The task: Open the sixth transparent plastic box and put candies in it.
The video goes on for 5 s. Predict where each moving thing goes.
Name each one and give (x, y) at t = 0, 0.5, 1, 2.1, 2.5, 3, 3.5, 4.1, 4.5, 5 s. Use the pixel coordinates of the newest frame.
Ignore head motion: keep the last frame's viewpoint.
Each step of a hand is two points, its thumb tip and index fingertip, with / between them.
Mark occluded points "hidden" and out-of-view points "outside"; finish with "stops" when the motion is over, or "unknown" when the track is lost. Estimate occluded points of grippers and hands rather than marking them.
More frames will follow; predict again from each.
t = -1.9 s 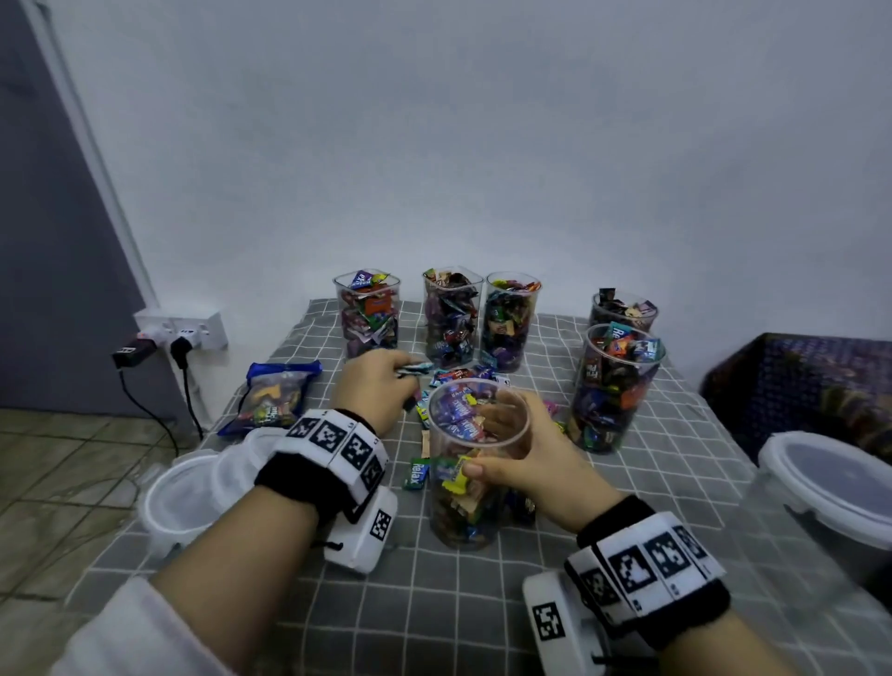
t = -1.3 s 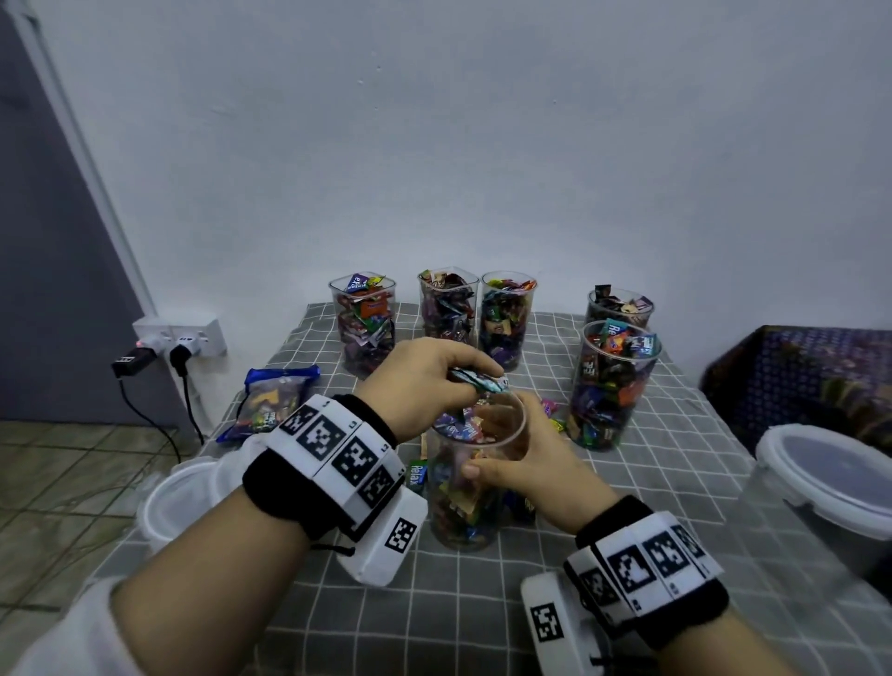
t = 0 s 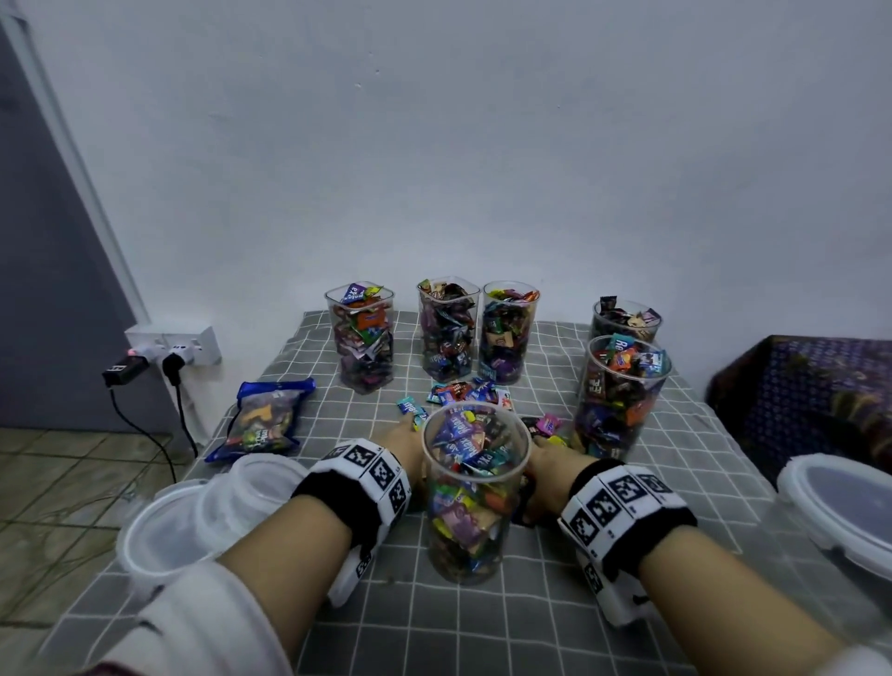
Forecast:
handful of candies with teal wrapper: hidden hidden hidden (533, 365) (481, 386) (470, 445) hidden hidden hidden hidden
handful of purple and red candies: hidden hidden hidden (425, 391) (441, 377) (443, 386) (481, 408) (478, 423) (475, 463) (475, 463)

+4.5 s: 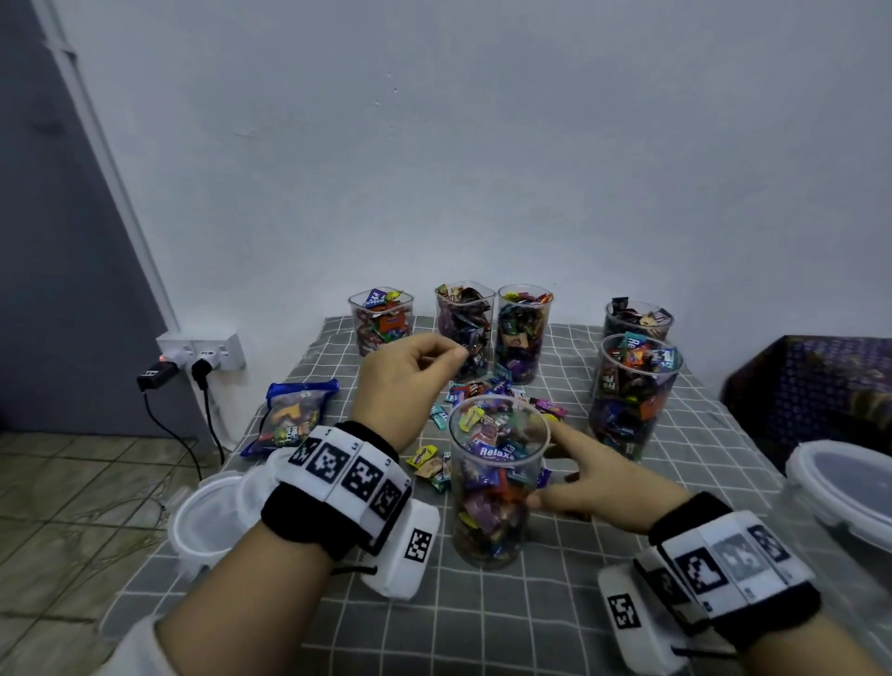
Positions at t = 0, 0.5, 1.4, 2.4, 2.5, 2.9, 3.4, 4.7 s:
left hand: (462, 348)/(469, 359) (443, 426)/(435, 441) (469, 411)/(466, 392) (485, 433)/(485, 409) (479, 425)/(483, 416) (460, 424)/(461, 428) (457, 398)/(455, 403) (444, 377)/(450, 375)
right hand: (515, 509)/(507, 423) (557, 494)/(571, 490) (503, 398)/(507, 382) (480, 423)/(473, 406) (484, 430)/(479, 418) (512, 426)/(503, 425) (515, 413)/(516, 411) (517, 423)/(486, 388)

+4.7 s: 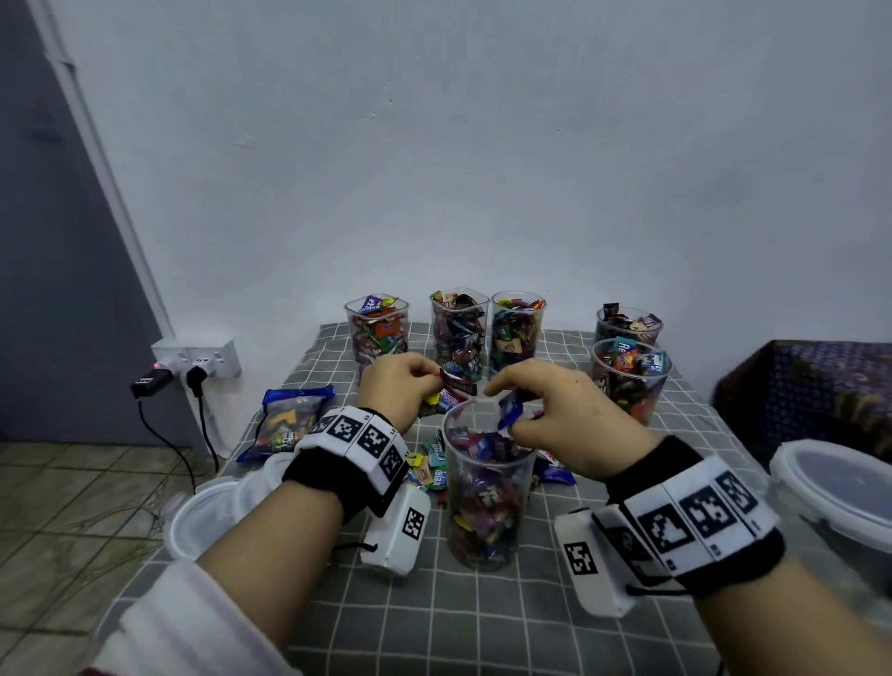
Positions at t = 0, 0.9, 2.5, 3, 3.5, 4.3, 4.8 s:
open round clear container of candies: (486, 484) (497, 491) stops
handful of red, blue and yellow candies: (452, 389) (494, 419) (494, 460) stops
handful of yellow and green candies: hidden hidden hidden hidden hidden (550, 370) (506, 388)
left hand: (439, 382)/(445, 380) (499, 407)/(512, 407) unknown
right hand: (510, 425)/(480, 391) (490, 502)/(503, 412) unknown

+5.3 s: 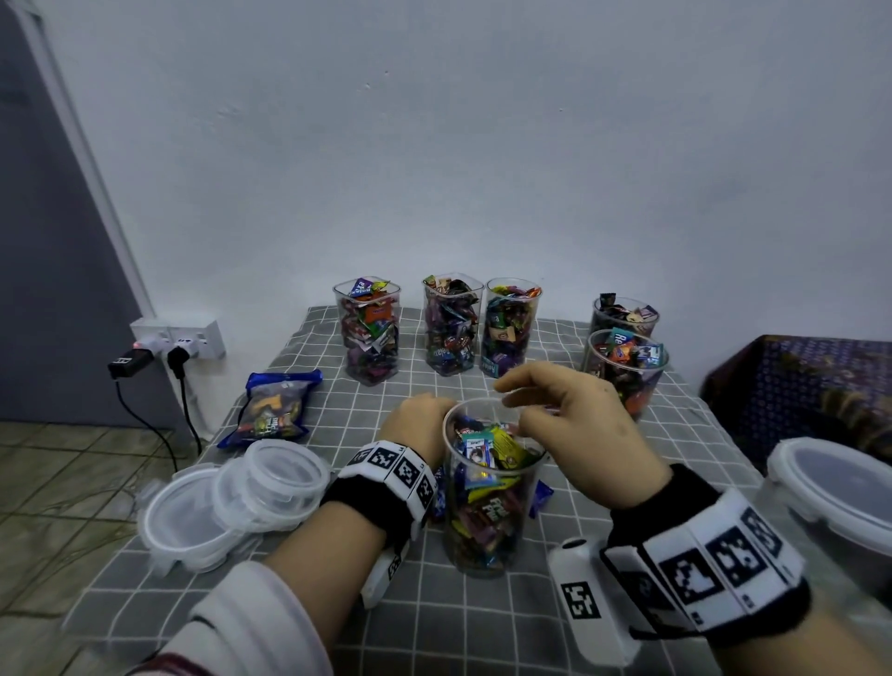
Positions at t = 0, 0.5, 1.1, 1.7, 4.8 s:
handful of blue and teal candies: hidden (439, 408) (469, 362) (511, 434) (509, 452)
left hand: (458, 420)/(462, 416) (444, 409)/(454, 406) (443, 355)/(462, 346) (501, 394)/(528, 390) (437, 428)/(432, 432)
right hand: (519, 409)/(492, 392) (479, 497)/(510, 397) (479, 493)/(511, 397) (475, 494)/(507, 400) (509, 450)/(508, 447)

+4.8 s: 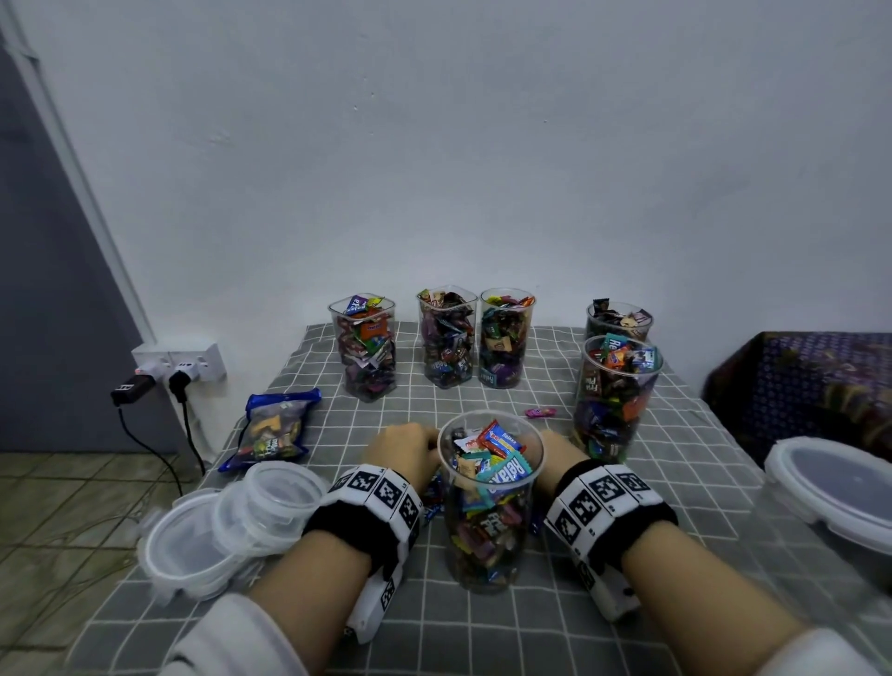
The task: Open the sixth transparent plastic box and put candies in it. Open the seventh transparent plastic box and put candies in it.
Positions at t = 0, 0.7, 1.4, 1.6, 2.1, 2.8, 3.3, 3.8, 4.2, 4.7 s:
handful of black and tan candies: hidden (544, 378) (477, 426) (473, 450) (492, 464) (492, 464) (492, 464) (492, 464) (492, 464) hidden
handful of black and yellow candies: hidden hidden hidden hidden (421, 415) (495, 412) (503, 429) (489, 433) (489, 433) hidden
left hand: (435, 442)/(430, 446) (439, 436)/(438, 436) (441, 433)/(441, 435) (442, 434)/(440, 433) (431, 409)/(438, 409) (519, 417)/(531, 390) (530, 426)/(544, 412) (436, 389)/(448, 362) (463, 544)/(477, 440) (500, 517)/(481, 435)
right hand: (510, 461)/(508, 458) (551, 383)/(544, 387) (493, 426)/(484, 429) (487, 433)/(480, 430) (465, 520)/(509, 385) (478, 515)/(496, 416) (477, 516)/(497, 409) (513, 529)/(505, 422) (533, 536)/(514, 449) (541, 600)/(571, 505)

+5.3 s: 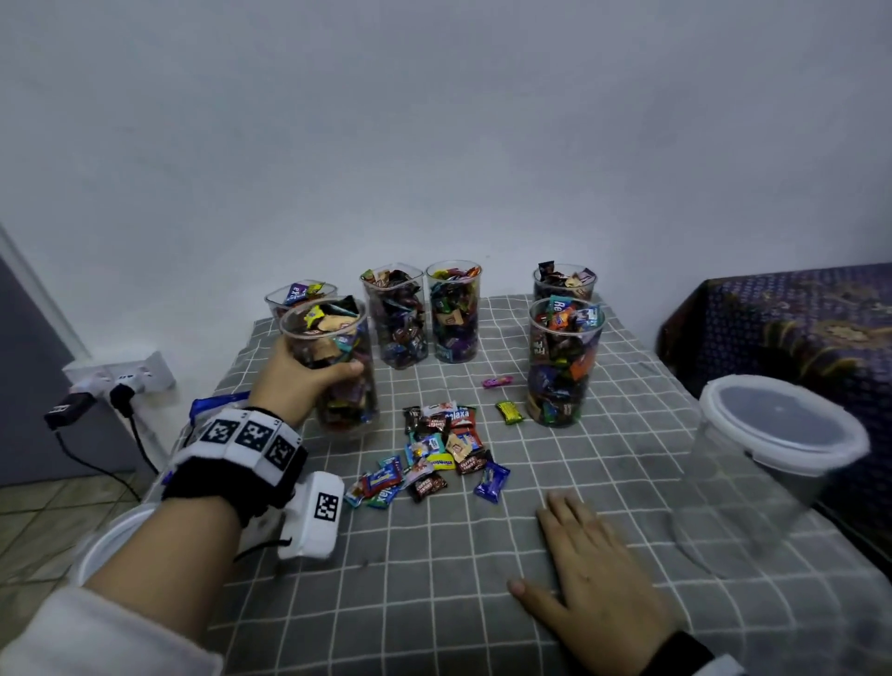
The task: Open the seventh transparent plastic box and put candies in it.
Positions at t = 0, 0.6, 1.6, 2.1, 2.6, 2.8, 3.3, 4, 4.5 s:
empty clear container with lid: (754, 474) (754, 474) (754, 474) (766, 468) (668, 423) (556, 446) (443, 470) (442, 465) (439, 461)
left hand: (373, 364)/(333, 329) (347, 375)/(289, 347) (705, 394)/(611, 290) (848, 496)/(769, 391) (692, 427)/(658, 347) (581, 449)/(552, 357) (455, 484)/(427, 386) (463, 496)/(435, 406) (470, 495)/(436, 404)
right hand: (522, 582)/(528, 491) (511, 541)/(542, 554) (559, 522)/(597, 558) unknown

